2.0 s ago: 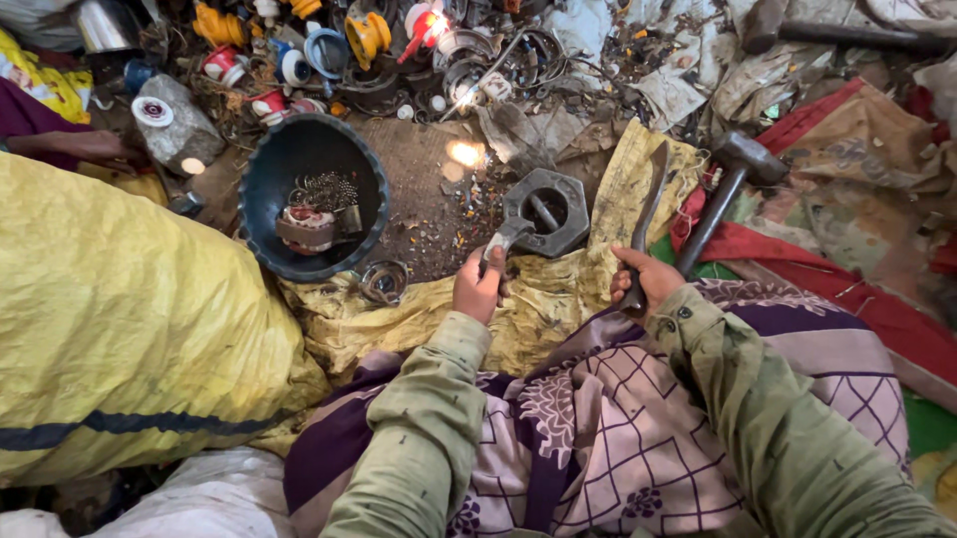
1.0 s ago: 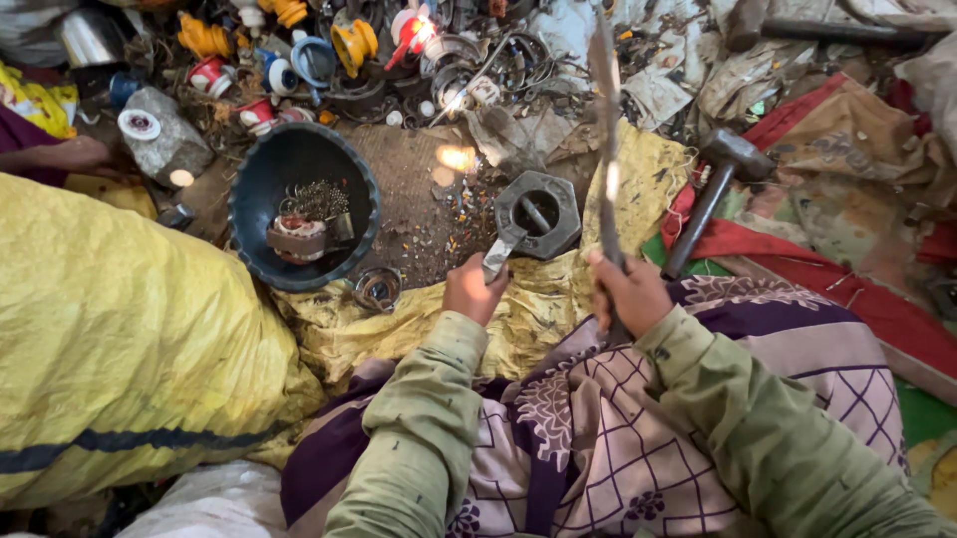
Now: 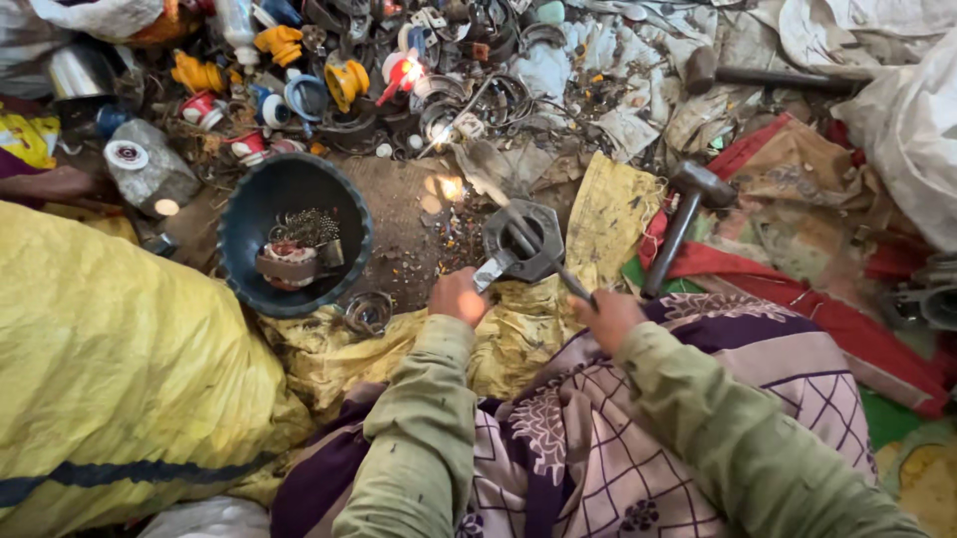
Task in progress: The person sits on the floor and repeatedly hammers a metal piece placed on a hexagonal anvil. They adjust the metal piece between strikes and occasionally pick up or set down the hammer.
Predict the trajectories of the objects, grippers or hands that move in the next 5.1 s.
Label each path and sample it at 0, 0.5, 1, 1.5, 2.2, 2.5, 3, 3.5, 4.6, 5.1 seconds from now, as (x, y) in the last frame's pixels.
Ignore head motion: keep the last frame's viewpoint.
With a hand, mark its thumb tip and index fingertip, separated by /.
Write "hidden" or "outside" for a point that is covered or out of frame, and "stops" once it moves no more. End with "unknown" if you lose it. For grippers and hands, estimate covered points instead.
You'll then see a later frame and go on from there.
long curved iron blade tool: (532, 239) (515, 270) (516, 270) (529, 261) (577, 237) (528, 274) (530, 231) (581, 241) (536, 249) (583, 239)
small silver metal piece: (492, 271) (503, 277) (508, 283) (515, 275) (517, 271) (508, 281) (513, 270) stops
left hand: (486, 284)/(480, 283) (497, 293)/(495, 279) (500, 288)/(498, 288) (509, 291)/(503, 287) (502, 286)/(502, 284) (498, 290)/(498, 288) stops
right hand: (563, 299)/(582, 304) (551, 313)/(575, 315) (549, 313)/(569, 317) (566, 306)/(587, 312) (608, 294)/(611, 308) (557, 313)/(585, 320) (574, 297)/(589, 314) (585, 287)/(589, 307) (574, 293)/(590, 306) (576, 293)/(587, 302)

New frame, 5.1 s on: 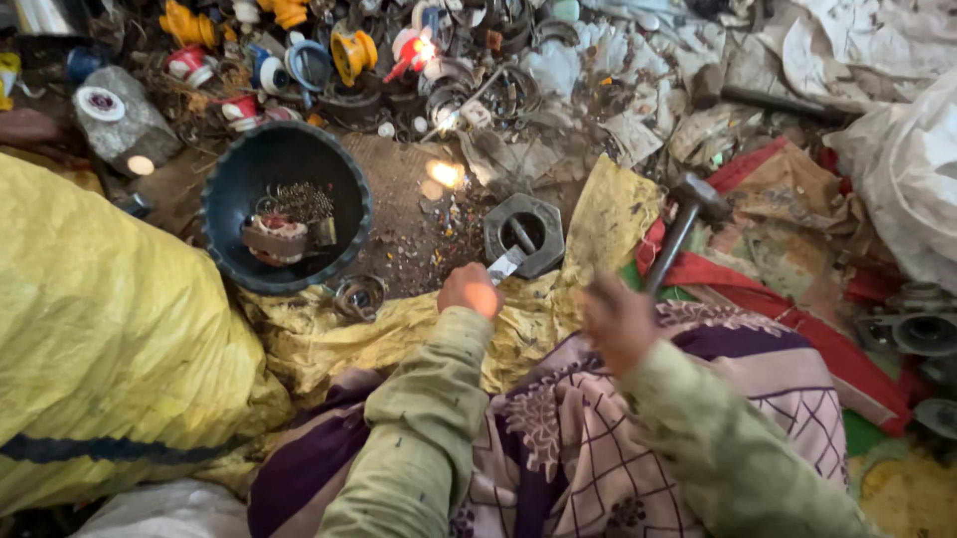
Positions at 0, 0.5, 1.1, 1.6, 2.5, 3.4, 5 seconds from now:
long curved iron blade tool: (585, 239) (586, 235) (534, 250) (541, 257) (676, 155) (574, 210) (698, 129)
left hand: (489, 288)/(484, 284) (491, 292)/(485, 287) (489, 286)/(484, 284) (488, 286)/(482, 285) (491, 280)/(474, 271) (495, 276)/(467, 264) (494, 279)/(492, 274)
right hand: (574, 291)/(582, 302) (578, 305)/(584, 312) (557, 302)/(570, 314) (556, 307)/(572, 318) (649, 269)/(620, 292) (590, 283)/(598, 304) (691, 233)/(669, 244)

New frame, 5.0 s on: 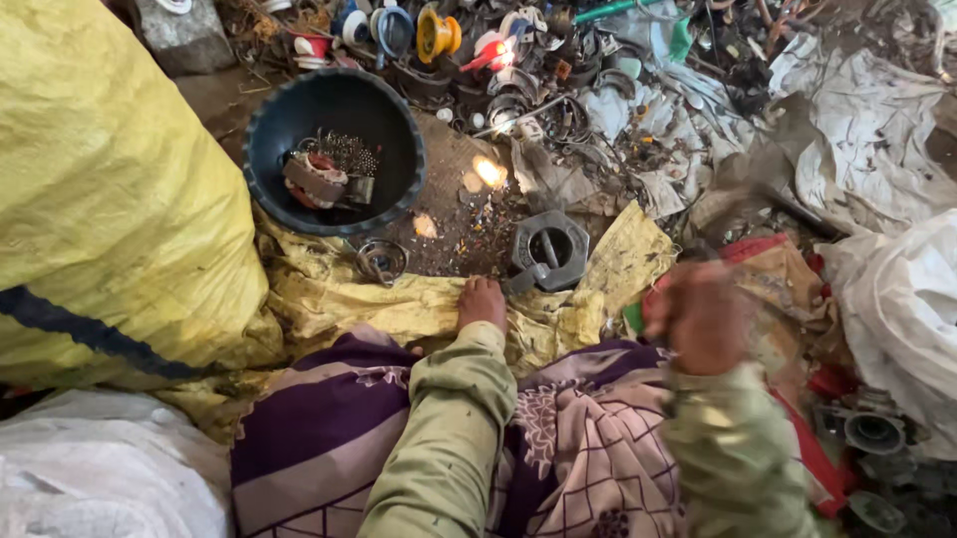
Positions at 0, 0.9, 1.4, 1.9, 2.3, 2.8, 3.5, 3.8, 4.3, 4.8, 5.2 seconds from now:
long curved iron blade tool: (733, 202) (611, 258) (807, 208) (658, 162) (543, 285) (535, 287) (542, 273) (802, 257) (799, 245) (796, 229) (792, 214)
small silver metal piece: (525, 279) (526, 280) (524, 281) (520, 283) (516, 289) (516, 293) (506, 284) (514, 279) (511, 264) (511, 266) (509, 274)
right hand: (702, 291)/(677, 296) (604, 294)/(614, 306) (653, 281)/(638, 289) (642, 270)/(623, 284) (563, 325)/(565, 325) (555, 320)/(569, 329) (563, 330)/(573, 344) (754, 320)/(718, 330) unknown

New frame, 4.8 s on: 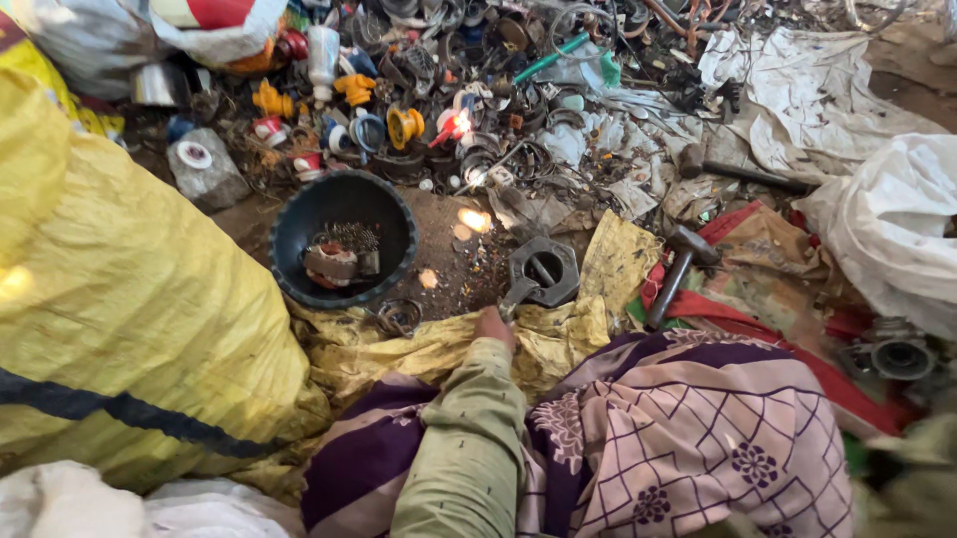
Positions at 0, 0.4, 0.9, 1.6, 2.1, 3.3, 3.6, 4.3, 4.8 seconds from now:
long curved iron blade tool: (727, 187) (712, 176) (520, 328) (670, 205) (607, 234) (610, 248) (533, 307) (594, 276) (582, 285)
small silver metal piece: (517, 296) (518, 304) (527, 301) (505, 274) (498, 311) (515, 308) (512, 313) (517, 310) (510, 313)
left hand: (516, 318)/(500, 311) (515, 333)/(501, 323) (518, 332)/(510, 336) (510, 288)/(496, 281) (505, 326)/(487, 314) (503, 325)/(497, 321) (507, 329)/(498, 324) stops
right hand: outside (667, 282)/(639, 293) (550, 353)/(569, 353) (644, 291)/(637, 303) (599, 304)/(597, 326) (614, 318)/(604, 334) (554, 335)/(568, 348) (605, 313)/(605, 343) (591, 318)/(595, 345)

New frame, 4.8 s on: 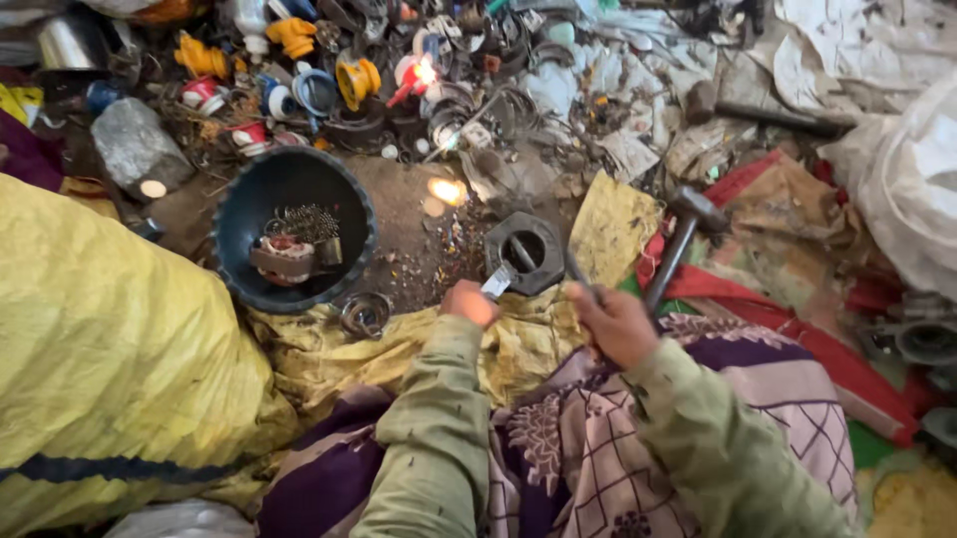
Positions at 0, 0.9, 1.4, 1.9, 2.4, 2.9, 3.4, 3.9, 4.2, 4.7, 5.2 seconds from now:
long curved iron blade tool: (571, 257) (526, 269) (547, 280) (539, 287) (548, 273) (706, 145) (527, 282) (546, 269) (583, 228) (576, 240) (555, 251)
left hand: (491, 306)/(484, 298) (498, 303)/(489, 299) (494, 304)/(486, 301) (497, 303)/(489, 303) (498, 307)/(490, 304) (498, 287)/(476, 283) (499, 299)/(487, 293) (489, 293)/(485, 291) (492, 304)/(486, 297) stops
right hand: (581, 296)/(587, 322) (555, 314)/(566, 319) (555, 308)/(579, 323) (578, 332)/(547, 317) (590, 297)/(590, 317) (645, 266)/(639, 270) (546, 316)/(564, 315) (554, 309)/(570, 314) (601, 297)/(596, 318) (591, 289)/(589, 308) (577, 291)/(580, 303)

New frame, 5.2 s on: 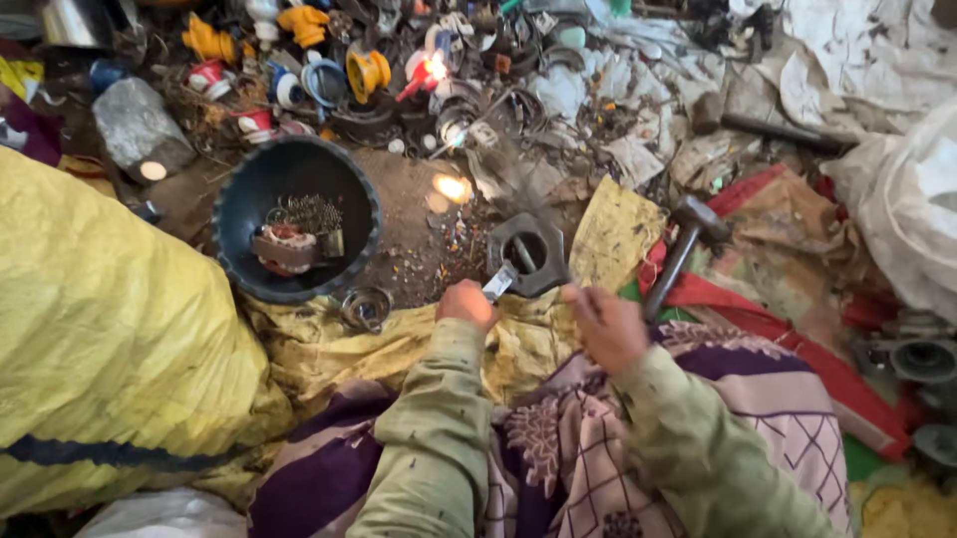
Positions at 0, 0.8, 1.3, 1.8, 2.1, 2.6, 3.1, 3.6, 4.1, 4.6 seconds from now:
long curved iron blade tool: (556, 254) (540, 266) (574, 250) (673, 202) (540, 260) (502, 273) (511, 284) (517, 276) (509, 292) (526, 274)
small silver metal piece: (499, 282) (499, 281) (498, 279) (479, 287) (482, 289) stops
left hand: (490, 305)/(481, 297) (490, 302)/(482, 296) (490, 309)/(477, 300) (463, 309)/(462, 304) (465, 306)/(458, 305) (464, 314)/(458, 308) (465, 318)/(458, 313) (468, 321)/(458, 314) (464, 317)/(460, 313) (461, 317)/(455, 313)
right hand: (577, 296)/(579, 308) (549, 314)/(568, 319) (571, 304)/(576, 301) (599, 298)/(584, 313) (553, 309)/(561, 336) (531, 318)/(556, 332) (522, 320)/(548, 332) (529, 311)/(551, 321) (531, 321)/(545, 321) (539, 316)/(548, 320)

